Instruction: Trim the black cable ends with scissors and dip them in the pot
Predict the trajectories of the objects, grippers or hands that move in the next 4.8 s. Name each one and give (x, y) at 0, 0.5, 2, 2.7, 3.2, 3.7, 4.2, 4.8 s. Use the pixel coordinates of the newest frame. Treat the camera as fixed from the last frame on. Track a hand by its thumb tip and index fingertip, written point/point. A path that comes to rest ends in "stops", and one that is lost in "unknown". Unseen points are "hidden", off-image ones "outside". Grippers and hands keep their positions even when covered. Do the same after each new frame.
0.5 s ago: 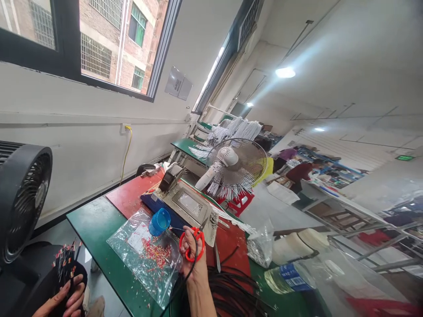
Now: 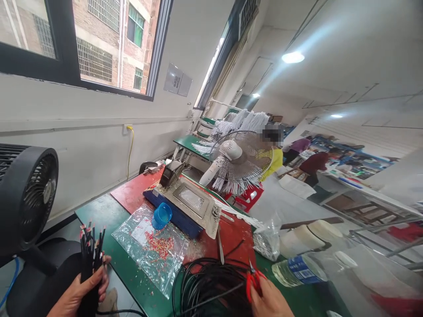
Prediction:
red-handled scissors: (253, 281) hidden (162, 279) (160, 282) (154, 286) (151, 290) (152, 290) (154, 287)
bundle of black cables: (90, 273) (106, 281) (127, 282) (125, 285) (118, 284) stops
left hand: (106, 267)/(109, 261) (127, 270)/(129, 268) (149, 282)/(148, 284) (145, 288)/(144, 291) (139, 283)/(138, 282) (136, 280)/(136, 282) stops

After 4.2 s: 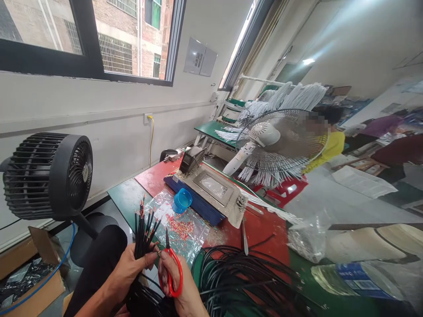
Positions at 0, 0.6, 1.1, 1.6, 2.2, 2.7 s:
red-handled scissors: (171, 262) (173, 261) (174, 258) (169, 267) (194, 241) (198, 202)
bundle of black cables: (141, 251) (140, 251) (139, 249) (135, 249) (124, 248) hidden
black cable: hidden hidden hidden (150, 290) (186, 269) (190, 242)
left hand: (157, 253)/(157, 258) (157, 251)/(157, 256) (158, 252)/(156, 255) (151, 244)/(151, 242) (137, 238)/(140, 243) unknown
right hand: (164, 249)/(161, 275) (166, 251)/(163, 269) (164, 250)/(165, 264) (159, 259)/(159, 255) (184, 234)/(182, 226) (190, 197)/(190, 199)

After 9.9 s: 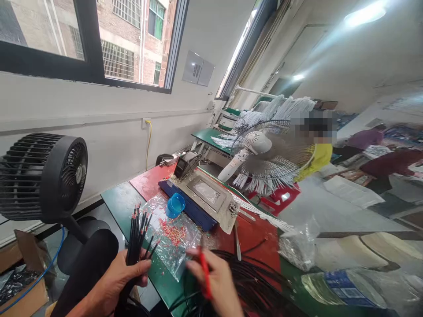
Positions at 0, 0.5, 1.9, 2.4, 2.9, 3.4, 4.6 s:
red-handled scissors: (204, 267) (176, 256) (161, 267) (172, 256) (168, 260) (171, 259) (169, 267)
bundle of black cables: (133, 255) (123, 254) (131, 247) (134, 249) (138, 255) (140, 257) (142, 261)
left hand: (151, 259)/(149, 260) (145, 247)/(144, 247) (150, 242)/(148, 248) (152, 249)/(153, 249) (155, 257)/(155, 259) (157, 259)/(159, 266) (157, 271)/(154, 277)
right hand: (194, 262)/(191, 254) (158, 259)/(161, 257) (151, 264)/(166, 272) (160, 249)/(166, 265) (158, 257)/(159, 272) (161, 252)/(158, 273) (159, 259)/(158, 286)

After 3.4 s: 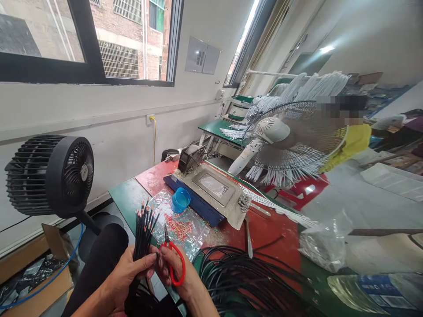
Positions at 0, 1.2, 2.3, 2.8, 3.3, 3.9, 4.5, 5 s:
red-handled scissors: (172, 254) (171, 262) (171, 265) (170, 260) (171, 259) (171, 258) (171, 260) (171, 255)
left hand: (157, 253)/(160, 261) (157, 265)/(155, 271) (156, 270)/(151, 278) (155, 259)/(157, 260) (154, 256)/(157, 258) (155, 255)/(157, 261) (155, 264)/(156, 264) (153, 255)/(155, 257)
right hand: (162, 246)/(160, 267) (160, 254)/(160, 279) (158, 257)/(160, 280) (161, 252)/(158, 277) (163, 248)/(157, 273) (163, 246)/(158, 273) (160, 252)/(158, 270) (158, 258)/(161, 265)

